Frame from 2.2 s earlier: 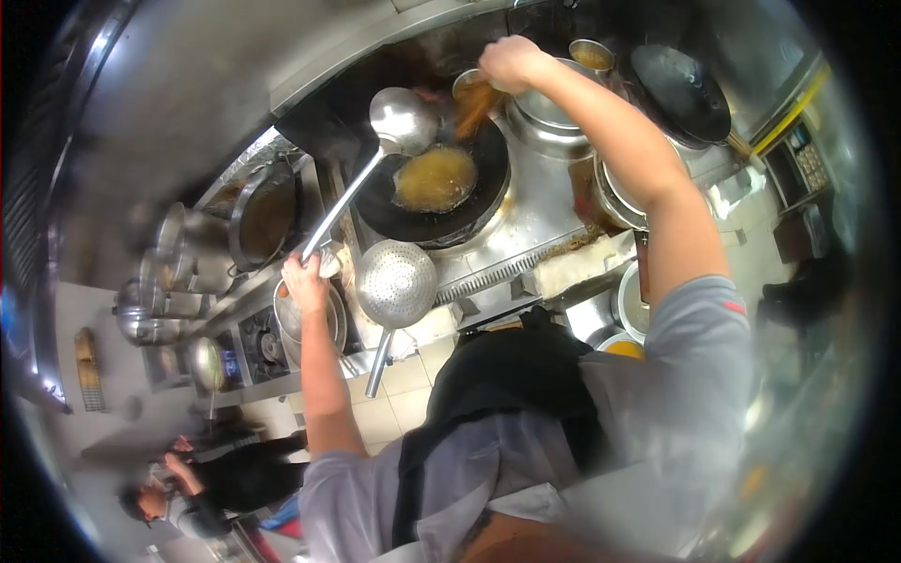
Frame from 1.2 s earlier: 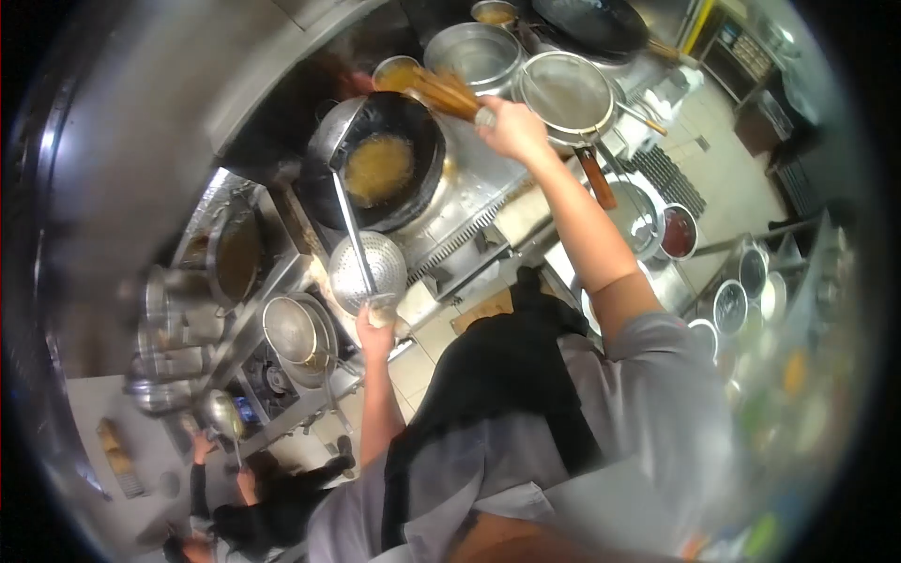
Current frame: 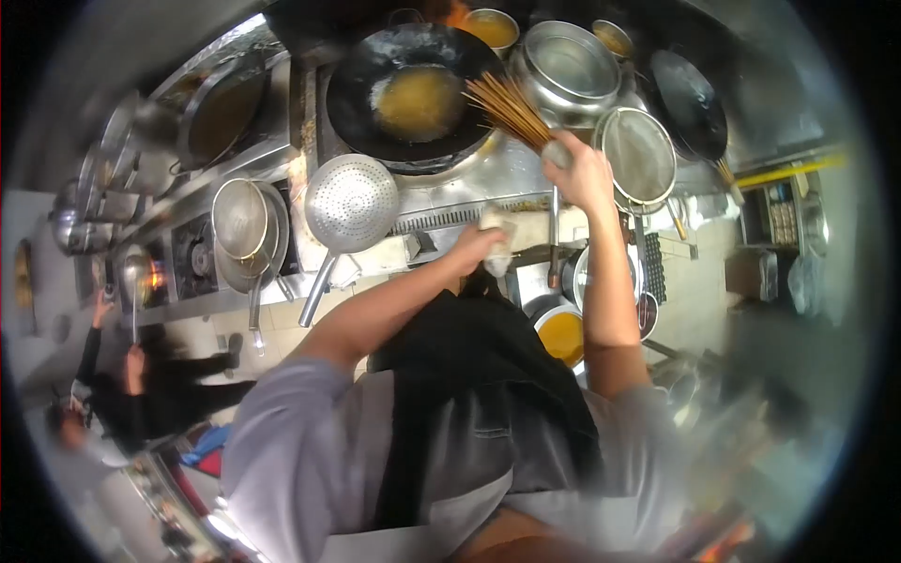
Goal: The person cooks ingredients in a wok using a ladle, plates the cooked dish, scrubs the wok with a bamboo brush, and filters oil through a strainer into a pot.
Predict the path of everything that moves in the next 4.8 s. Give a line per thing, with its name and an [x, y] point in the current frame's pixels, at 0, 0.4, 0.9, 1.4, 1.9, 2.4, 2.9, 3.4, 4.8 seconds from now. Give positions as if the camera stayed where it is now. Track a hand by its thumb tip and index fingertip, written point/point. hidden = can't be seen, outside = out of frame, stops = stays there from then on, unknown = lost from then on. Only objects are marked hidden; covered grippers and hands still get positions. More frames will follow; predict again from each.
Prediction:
bamboo wok brush: [521, 117] [388, 100] [367, 114] [403, 119] [426, 99] [400, 133] [449, 135] [426, 112] [495, 67]
white cloth: [496, 236] [420, 221] [404, 207] [353, 234] [337, 236] [356, 244] [413, 211] [415, 208] [438, 171]
left hand: [502, 236]/[506, 231] [420, 205]/[424, 205] [397, 189]/[406, 191] [350, 226]/[358, 225] [336, 225]/[344, 218] [355, 229]/[362, 221] [404, 187]/[414, 190] [405, 189]/[413, 190] [426, 150]/[442, 154]
right hand: [552, 165]/[558, 134] [412, 112]/[415, 104] [391, 111]/[399, 106] [420, 127]/[426, 114] [442, 102]/[453, 95] [423, 146]/[428, 132] [485, 124]/[486, 121] [446, 105]/[448, 97] [520, 87]/[521, 73]

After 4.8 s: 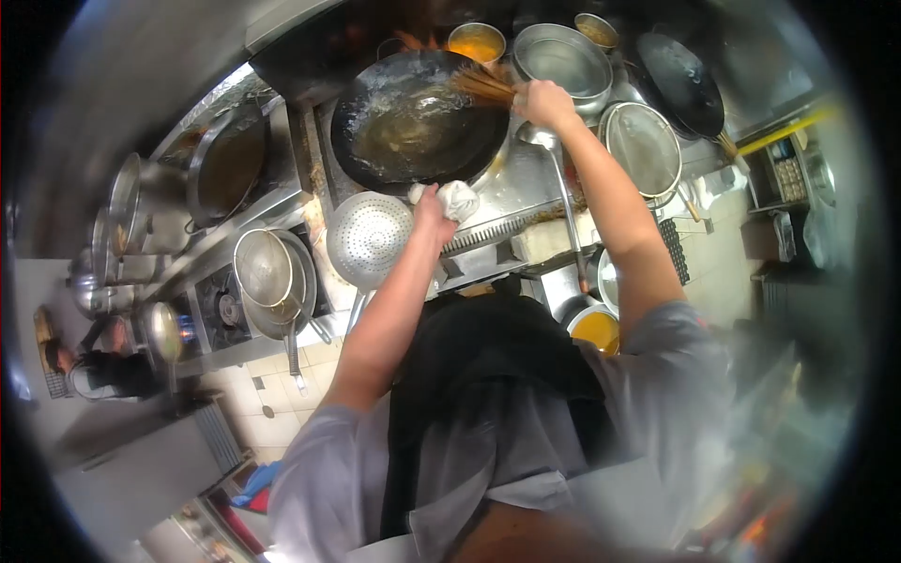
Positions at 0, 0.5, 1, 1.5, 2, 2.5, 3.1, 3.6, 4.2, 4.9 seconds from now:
bamboo wok brush: [493, 89] [517, 103] [498, 104] [434, 173] [442, 100] [447, 56] [442, 60] [392, 161] [382, 170] [456, 7]
white cloth: [453, 200] [394, 223] [401, 200] [418, 211] [431, 204] [437, 203] [440, 206] stops
left hand: [439, 181]/[455, 182] [389, 205]/[393, 207] [397, 183]/[382, 201] [437, 216]/[412, 220] [417, 187]/[422, 197] [425, 190]/[436, 201] [429, 192]/[435, 196] stops
right hand: [520, 105]/[518, 90] [539, 120]/[538, 98] [506, 115]/[506, 96] [463, 199]/[454, 168] [470, 9]/[474, 3] [468, 78]/[480, 71] [464, 74]/[476, 76] [430, 164]/[426, 152] [423, 177]/[413, 162] [473, 37]/[476, 34]

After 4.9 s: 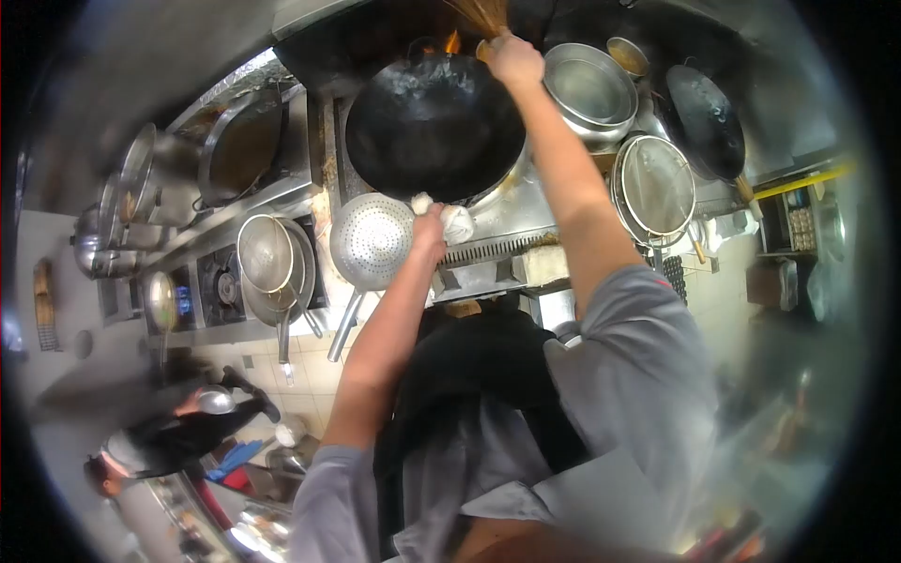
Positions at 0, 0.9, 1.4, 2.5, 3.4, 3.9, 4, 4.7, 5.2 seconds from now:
bamboo wok brush: [486, 20] [394, 179] [595, 132] hidden [539, 225] stops
large black wok: [435, 128] [436, 123] [455, 141] stops
white cloth: [450, 221] [449, 223] [433, 270] [556, 293] [633, 302] [647, 314] [650, 293] [614, 283] [470, 245]
fine mesh strainer with wire handle: [657, 184] [657, 184] [657, 184] [657, 184] [659, 194] [663, 213] [662, 204] [666, 177] [581, 101]
wide steel strainer with flat handle: [649, 193] [649, 193] [649, 193] [649, 193] [652, 204] [658, 225] [658, 212] [661, 186] [566, 114]
left hand: [439, 201]/[447, 208] [440, 201]/[445, 206] [435, 246]/[444, 249] [570, 283]/[577, 296] [638, 278]/[654, 290] [652, 301]/[672, 304] [653, 279]/[668, 292] [631, 274]/[634, 278] [481, 243]/[499, 238]
right hand: [500, 52]/[503, 49] [431, 190]/[429, 178] [585, 179]/[609, 168] [492, 470]/[492, 461] [482, 473]/[474, 471] [435, 490]/[426, 490] [427, 498]/[419, 497] [433, 550]/[435, 551] outside

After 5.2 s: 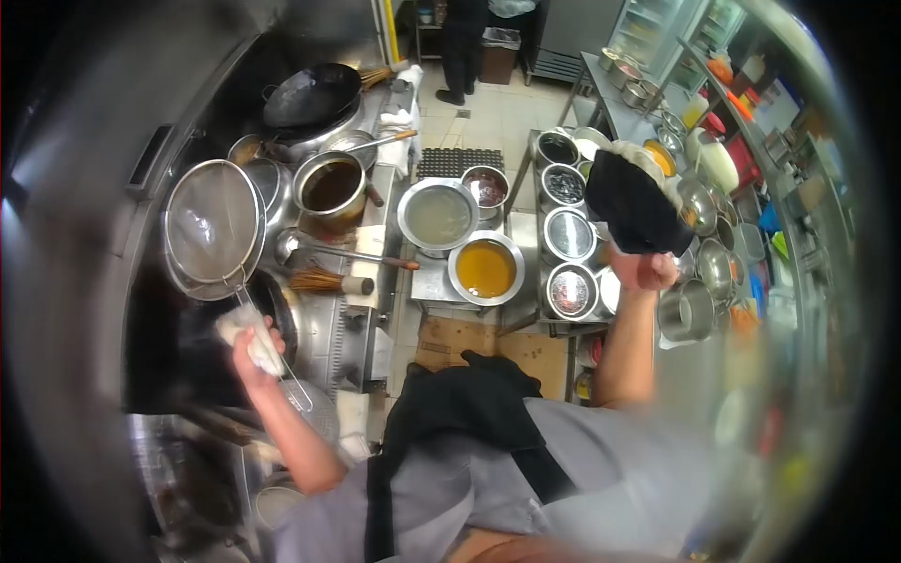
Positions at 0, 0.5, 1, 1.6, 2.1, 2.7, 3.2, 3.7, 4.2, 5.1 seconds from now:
white cloth: [251, 336] [232, 392] [233, 419] [239, 401] [259, 390] [259, 374] [263, 366] [256, 364] [267, 379] [272, 385]
fine mesh strainer with wire handle: [214, 221] [187, 286] [176, 316] [183, 314] [192, 301] [195, 293] [200, 285] [195, 293] [202, 315] [210, 317]
wide steel strainer with flat handle: [213, 236] [191, 300] [181, 329] [187, 324] [196, 311] [199, 301] [204, 292] [199, 301] [207, 323] [215, 327]
dark blue and white cloth: [636, 201] [364, 338] [372, 296] [394, 159] [342, 155] [343, 154] [341, 151] [345, 156] [337, 162] [350, 175]
steel oil pot: [331, 190] [331, 190] [331, 190] [331, 190] [331, 187] [326, 183] [326, 183] [325, 190] [308, 196] [312, 198]
left hand: [247, 328]/[257, 315] [227, 387]/[242, 373] [226, 411]/[235, 394] [231, 390]/[238, 378] [245, 378]/[255, 374] [246, 363]/[255, 361] [248, 351]/[256, 349] [245, 354]/[263, 349] [255, 368]/[269, 363] [263, 375]/[269, 369]
right hand: [659, 265]/[646, 189] [363, 301]/[329, 329] [374, 263]/[348, 268] [399, 137]/[383, 148] [335, 148]/[346, 153] [336, 152]/[347, 158] [338, 157]/[344, 158] [342, 163]/[350, 161] [330, 167]/[339, 167] [340, 175]/[343, 176]

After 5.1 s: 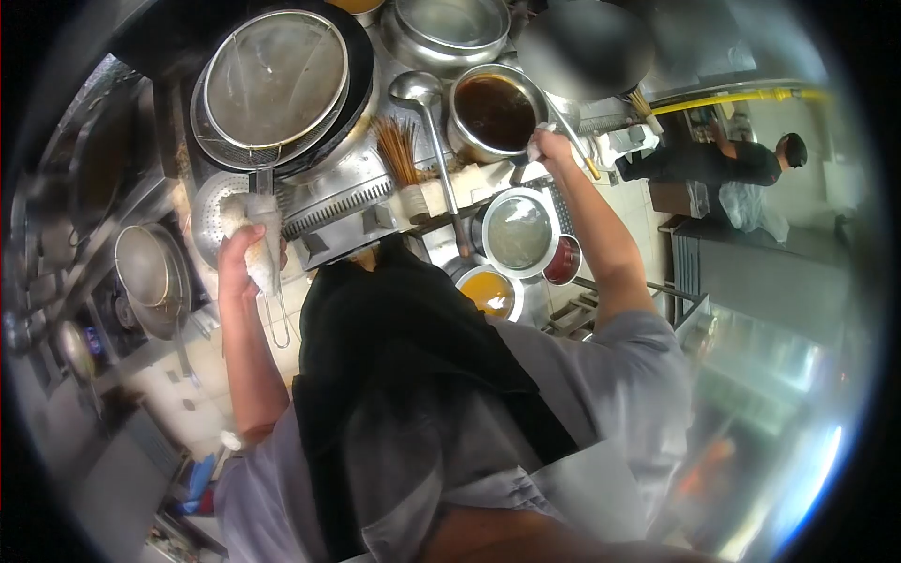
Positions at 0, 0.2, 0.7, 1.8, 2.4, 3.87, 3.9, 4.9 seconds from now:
white cloth: [253, 242] [254, 242] [252, 244] [272, 221] [277, 189] [272, 193] [271, 192] [263, 191]
fine mesh strainer with wire handle: [276, 79] [274, 81] [268, 88] [283, 74] [259, 85] [237, 117] [236, 116] [230, 115]
wide steel strainer with flat handle: [268, 99] [266, 100] [262, 106] [273, 89] [253, 101] [229, 128] stops
dark blue and white cloth: [538, 144] [539, 142] [542, 137] [550, 117] [502, 35] outside outside outside
steel oil pot: [497, 114] [497, 113] [497, 111] [495, 96] [429, 43] [366, 37] [364, 36] [352, 22]
left hand: [256, 228]/[267, 214] [256, 230]/[267, 215] [253, 230]/[269, 228] [271, 207]/[280, 203] [278, 180]/[291, 176] [270, 183]/[283, 182] [269, 183]/[283, 182] [262, 181]/[272, 182]
right hand: [534, 131]/[533, 134] [533, 131]/[532, 134] [533, 130]/[535, 136] [547, 113]/[550, 119] [491, 37]/[511, 47] outside outside outside

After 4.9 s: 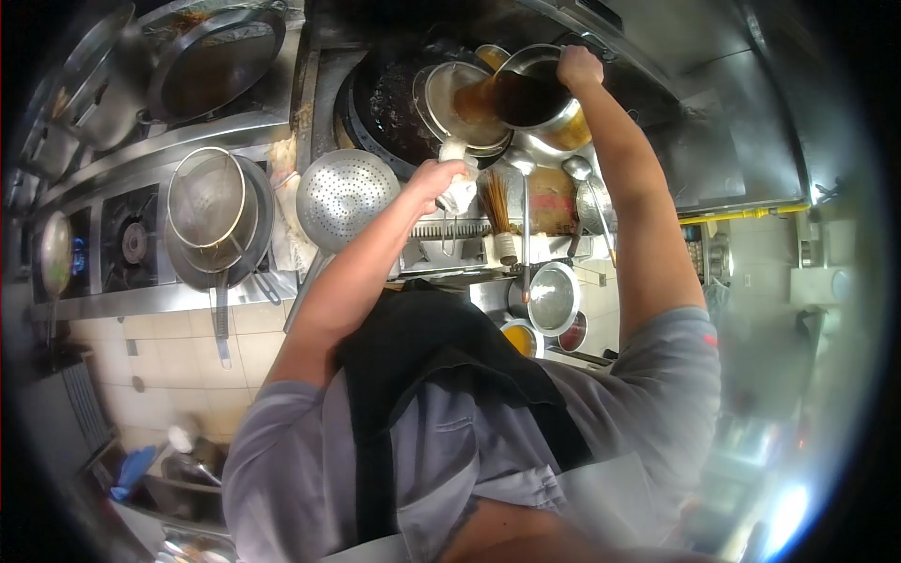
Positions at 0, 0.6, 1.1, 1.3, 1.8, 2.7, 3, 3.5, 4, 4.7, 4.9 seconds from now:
large black wok: [398, 99] [398, 99] [398, 99] [398, 99] [398, 99] [398, 99] [398, 99] [398, 99] [398, 99] [445, 113] [440, 111]
white cloth: [458, 177] [460, 178] [461, 180] [466, 179] [465, 184] [450, 211] [438, 200] [522, 203] [571, 243] [453, 177] [449, 167]
fine mesh strainer with wire handle: [466, 106] [477, 108] [500, 113] [514, 112] [558, 121] [550, 127] [550, 117] [628, 167] [635, 223] [620, 237] [620, 237]
wide steel strainer with flat handle: [453, 110] [463, 112] [485, 114] [499, 114] [541, 124] [531, 131] [531, 119] [614, 165] [625, 222] [610, 239] [610, 239]
dark blue and white cloth: [565, 56] [581, 64] [595, 72] [601, 75] [637, 147] [615, 200] [597, 212] [637, 254] [599, 340] [532, 435] [516, 454]
steel oil pot: [542, 96] [548, 97] [557, 98] [561, 101] [582, 136] [571, 183] [563, 188] [556, 203] stops
left hand: [466, 169]/[469, 175] [469, 169]/[472, 177] [473, 172]/[474, 179] [474, 170]/[475, 178] [473, 173]/[480, 180] [457, 194]/[462, 204] [451, 183]/[454, 192] [533, 200]/[530, 206] [582, 237]/[581, 249] [448, 158]/[457, 159] [446, 156]/[456, 148]
right hand: [566, 56]/[569, 59] [572, 53]/[571, 55] [592, 61]/[591, 65] [605, 76]/[602, 80] [638, 149]/[641, 154] [610, 202]/[611, 207] [596, 212]/[595, 220] [645, 265]/[642, 259] [617, 368]/[614, 337] [562, 447]/[553, 427] [547, 464]/[535, 442]

